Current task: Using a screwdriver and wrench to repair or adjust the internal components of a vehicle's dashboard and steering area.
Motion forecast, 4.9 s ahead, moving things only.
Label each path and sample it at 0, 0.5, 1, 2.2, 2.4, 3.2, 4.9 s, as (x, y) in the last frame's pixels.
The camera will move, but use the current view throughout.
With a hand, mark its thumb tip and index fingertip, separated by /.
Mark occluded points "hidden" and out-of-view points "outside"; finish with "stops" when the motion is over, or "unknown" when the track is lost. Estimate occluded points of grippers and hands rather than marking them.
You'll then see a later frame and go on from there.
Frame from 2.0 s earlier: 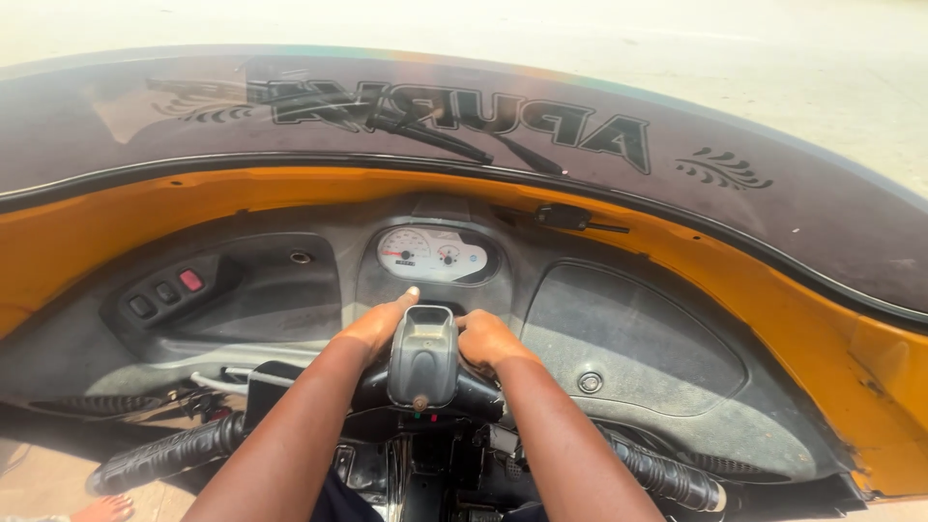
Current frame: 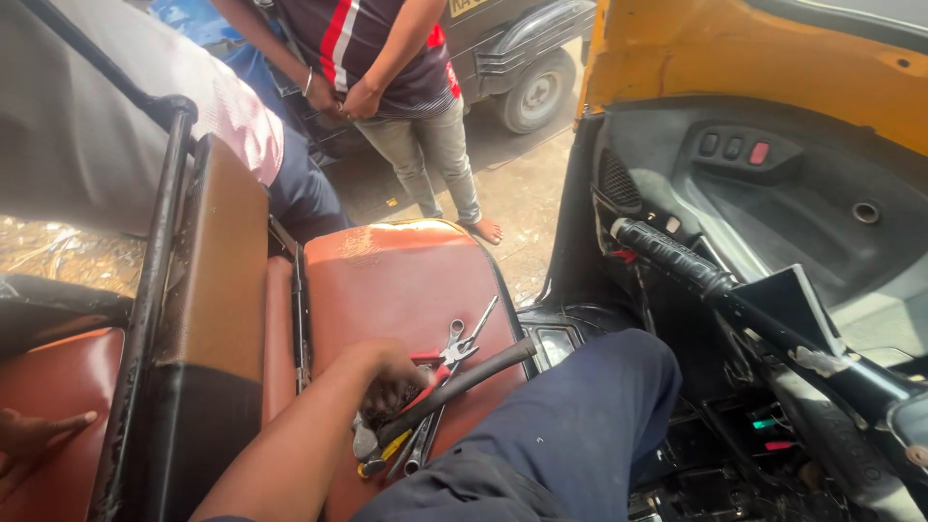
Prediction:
yellow-handled screwdriver: (389, 451) (389, 451) (372, 482) (671, 489) (674, 462) (668, 394) (645, 356)
hammer with dark handle: (442, 394) (405, 359) (387, 378) stops
dirty grey rag wad: (386, 396) (336, 386) stops
left hand: (431, 375)/(400, 385) (387, 397)/(386, 386) (385, 413)/(381, 410) (680, 483)/(676, 467) (691, 471)/(681, 453) (685, 399)/(673, 390) (665, 355)/(664, 371)

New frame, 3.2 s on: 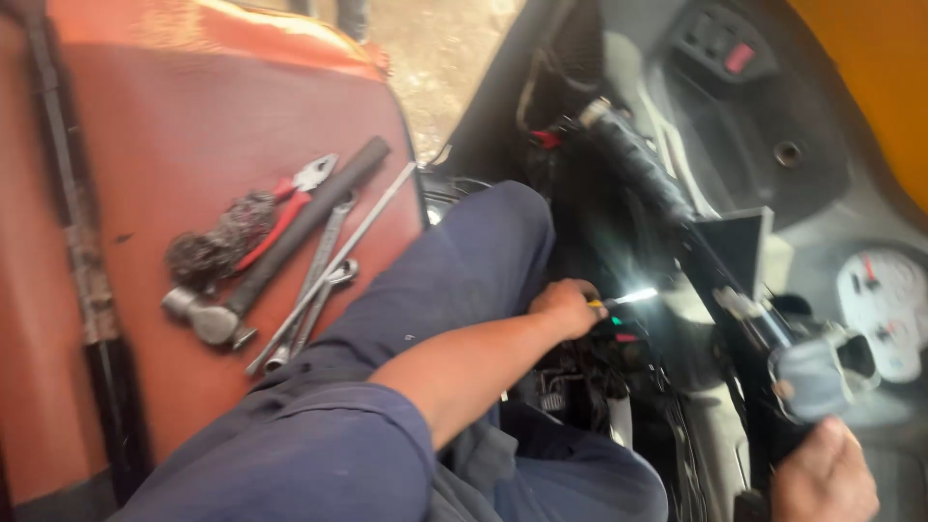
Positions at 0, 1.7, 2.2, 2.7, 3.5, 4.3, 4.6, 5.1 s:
yellow-handled screwdriver: (597, 306) (583, 261) (585, 259) (599, 270) (597, 280) (592, 284) (588, 286) (582, 285)
left hand: (605, 309)/(593, 296) (599, 263)/(590, 276) (602, 256)/(583, 285) (621, 268)/(605, 294) (608, 272)/(598, 300) (605, 291)/(599, 276) (602, 296)/(596, 285) (600, 297)/(593, 272)

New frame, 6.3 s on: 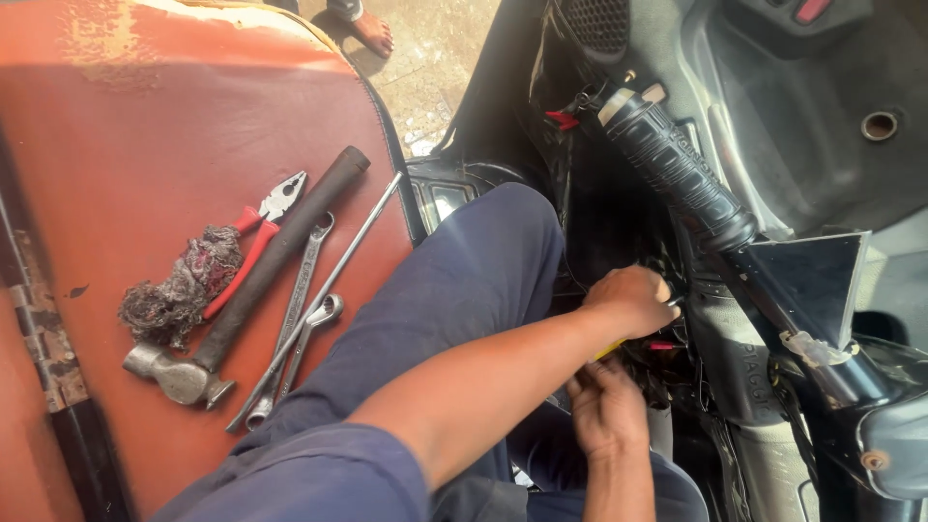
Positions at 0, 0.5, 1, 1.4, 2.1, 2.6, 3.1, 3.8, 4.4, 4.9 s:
yellow-handled screwdriver: (621, 342) (624, 343) (628, 344) (631, 345) (661, 316) (661, 318) (662, 321) (659, 325) (658, 321) (672, 327)
left hand: (665, 313)/(664, 303) (713, 298)/(694, 284) (708, 297)/(698, 278) (693, 305)/(705, 291) (688, 311)/(701, 293) (690, 316)/(704, 298) (688, 316)/(705, 298) (690, 317)/(704, 298) (703, 308)/(701, 298) (699, 293)/(674, 272)

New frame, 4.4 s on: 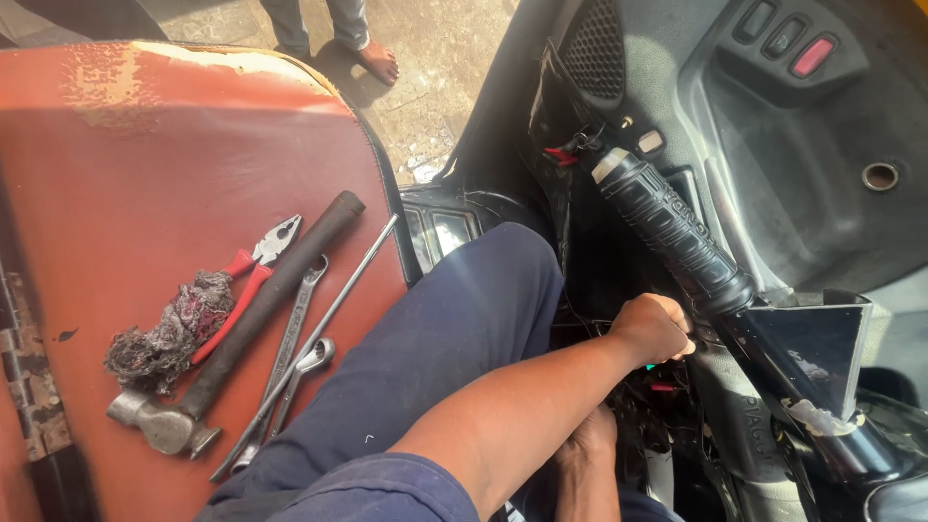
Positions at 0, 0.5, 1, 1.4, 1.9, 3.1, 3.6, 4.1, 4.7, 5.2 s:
yellow-handled screwdriver: (645, 362) (660, 371) (677, 380) (694, 390) (693, 358) hidden hidden outside (617, 521) (626, 468)
left hand: (691, 352)/(688, 341) (687, 337)/(662, 313) (675, 329)/(656, 311) (679, 333)/(671, 317) (675, 322)/(669, 318) (673, 327)/(666, 333) (661, 317)/(653, 327) (784, 270)/(763, 255) outside (636, 476)/(593, 475)

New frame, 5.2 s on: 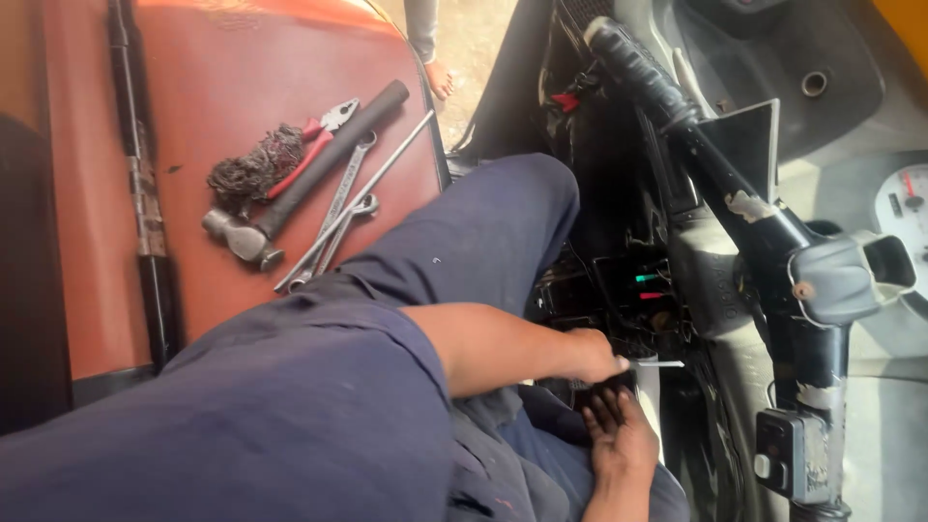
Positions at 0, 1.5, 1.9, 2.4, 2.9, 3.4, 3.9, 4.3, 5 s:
yellow-handled screwdriver: (621, 364) (650, 352) (654, 353) (653, 356) (647, 387) (643, 404) (650, 396) (599, 401) (630, 405)
left hand: (629, 367)/(591, 374) (662, 348)/(635, 361) (662, 349)/(634, 363) (665, 362)/(643, 370) (676, 374)/(657, 377) (671, 401)/(643, 377) (652, 404)/(642, 388) (626, 407)/(615, 390) (620, 405)/(604, 377)
right hand: (624, 396)/(619, 386) (599, 382)/(603, 382) (598, 383)/(602, 382) (596, 382)/(593, 385) (612, 399)/(601, 391) (616, 406)/(609, 397) (608, 397)/(602, 390) (566, 402)/(561, 394) unknown

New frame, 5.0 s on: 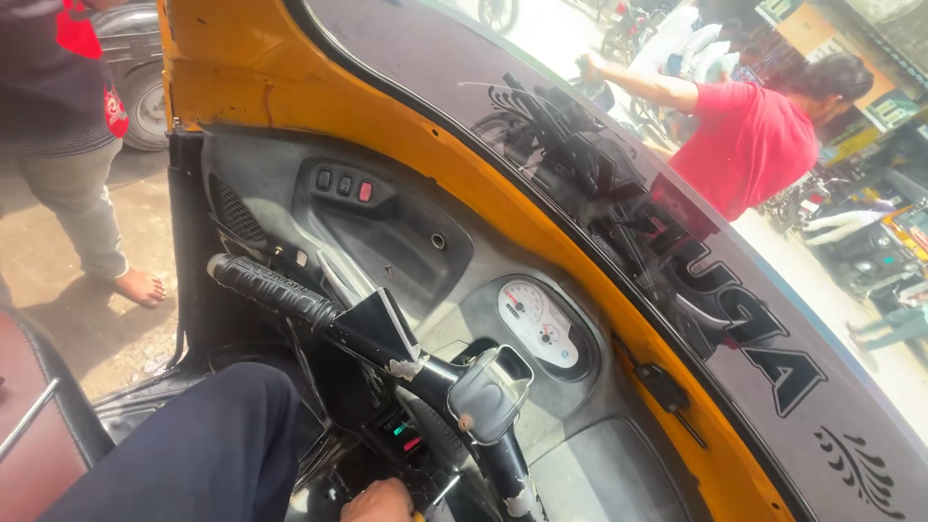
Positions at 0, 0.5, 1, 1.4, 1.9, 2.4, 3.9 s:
yellow-handled screwdriver: (425, 512) (397, 519) outside outside outside outside outside
left hand: (415, 520)/(396, 500) outside/(390, 518) outside/(404, 517) outside/(410, 520) outside/(413, 516) (434, 512)/(429, 514) (440, 506)/(441, 495)

